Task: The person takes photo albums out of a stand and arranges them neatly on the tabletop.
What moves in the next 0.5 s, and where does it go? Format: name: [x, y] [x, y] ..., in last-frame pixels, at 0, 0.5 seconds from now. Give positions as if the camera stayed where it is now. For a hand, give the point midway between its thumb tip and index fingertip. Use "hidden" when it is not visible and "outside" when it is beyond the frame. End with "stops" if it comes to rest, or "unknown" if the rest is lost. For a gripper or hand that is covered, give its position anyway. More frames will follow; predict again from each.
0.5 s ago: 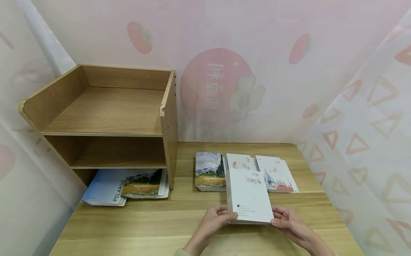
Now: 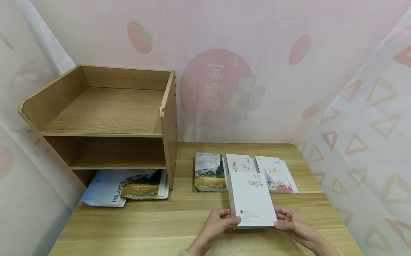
left hand: [233, 216] [239, 222]

